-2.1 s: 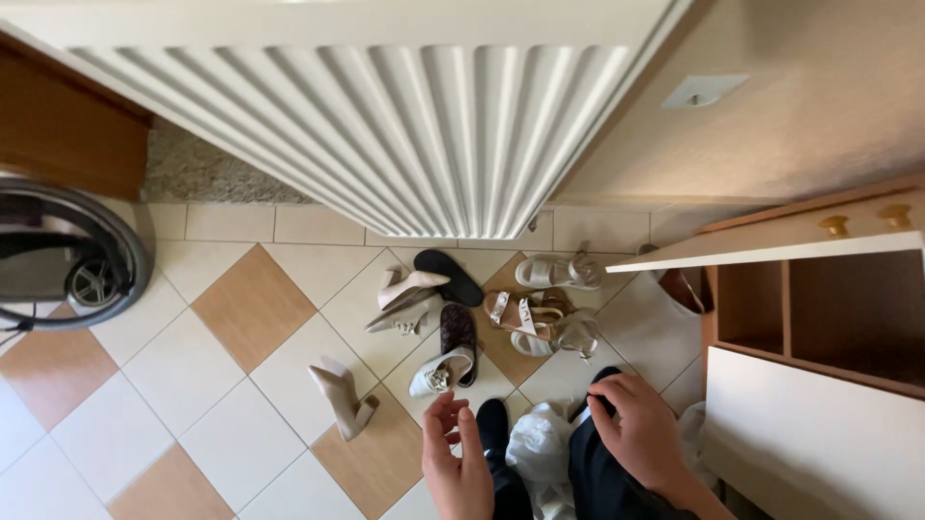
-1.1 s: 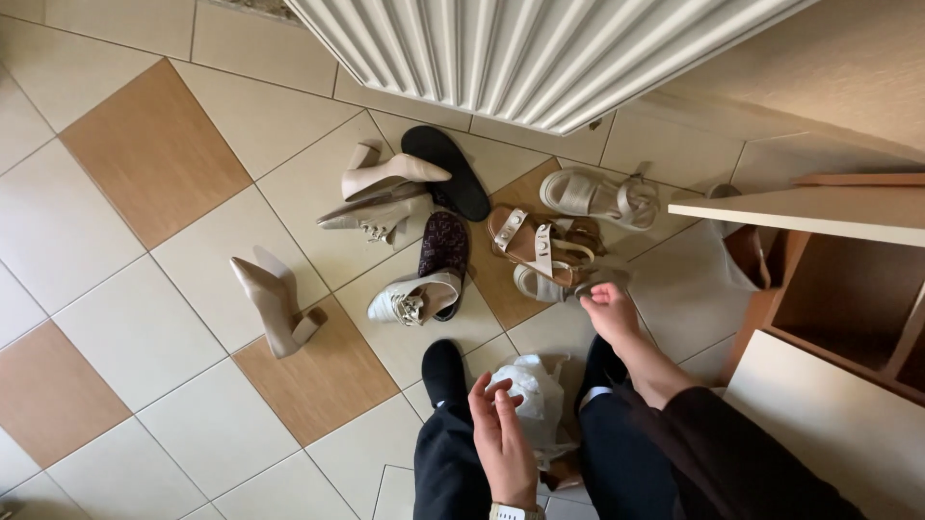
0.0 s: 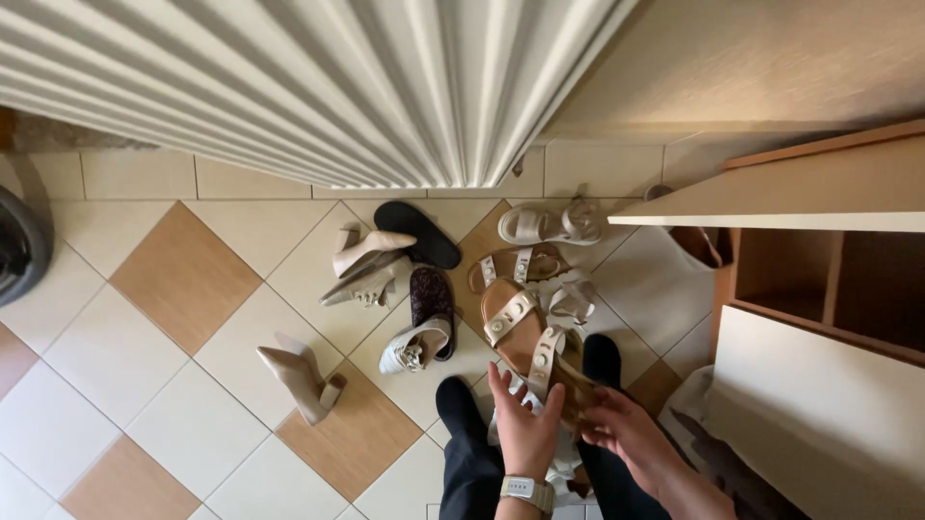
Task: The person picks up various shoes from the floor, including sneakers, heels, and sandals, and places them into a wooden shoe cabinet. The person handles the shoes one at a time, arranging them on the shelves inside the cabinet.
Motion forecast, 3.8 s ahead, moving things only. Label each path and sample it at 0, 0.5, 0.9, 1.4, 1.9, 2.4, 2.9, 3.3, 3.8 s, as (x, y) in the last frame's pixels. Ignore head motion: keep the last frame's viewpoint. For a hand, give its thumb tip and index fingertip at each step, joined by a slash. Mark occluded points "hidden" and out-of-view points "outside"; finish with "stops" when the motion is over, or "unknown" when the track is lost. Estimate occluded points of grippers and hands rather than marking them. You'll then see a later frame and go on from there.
brown sandal with white studded straps: (532, 350) (605, 385) (694, 410) outside outside outside outside stops
left hand: (557, 387)/(491, 363) (597, 448)/(557, 369) (671, 438)/(667, 369) outside outside/(910, 308) (890, 360)/(865, 318) (831, 354)/(821, 329) (754, 349)/(741, 316) (626, 383)/(613, 346)
right hand: (585, 410)/(578, 397) (605, 493)/(608, 449) (680, 481)/(646, 455) (836, 467)/(809, 440) outside outside outside/(910, 309) (826, 362)/(792, 329) (704, 369)/(689, 339)

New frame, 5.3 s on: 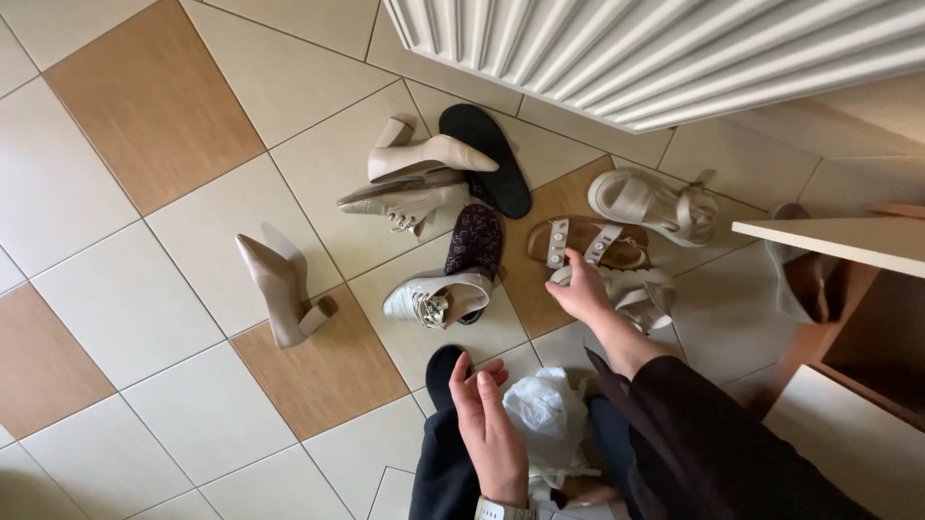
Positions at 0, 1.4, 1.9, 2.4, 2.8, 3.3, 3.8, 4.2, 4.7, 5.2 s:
brown sandal with white studded straps: (585, 243) (711, 471) outside hidden hidden outside outside outside outside outside
left hand: (481, 380)/(470, 356) outside unknown
right hand: (550, 285)/(567, 251) outside unknown

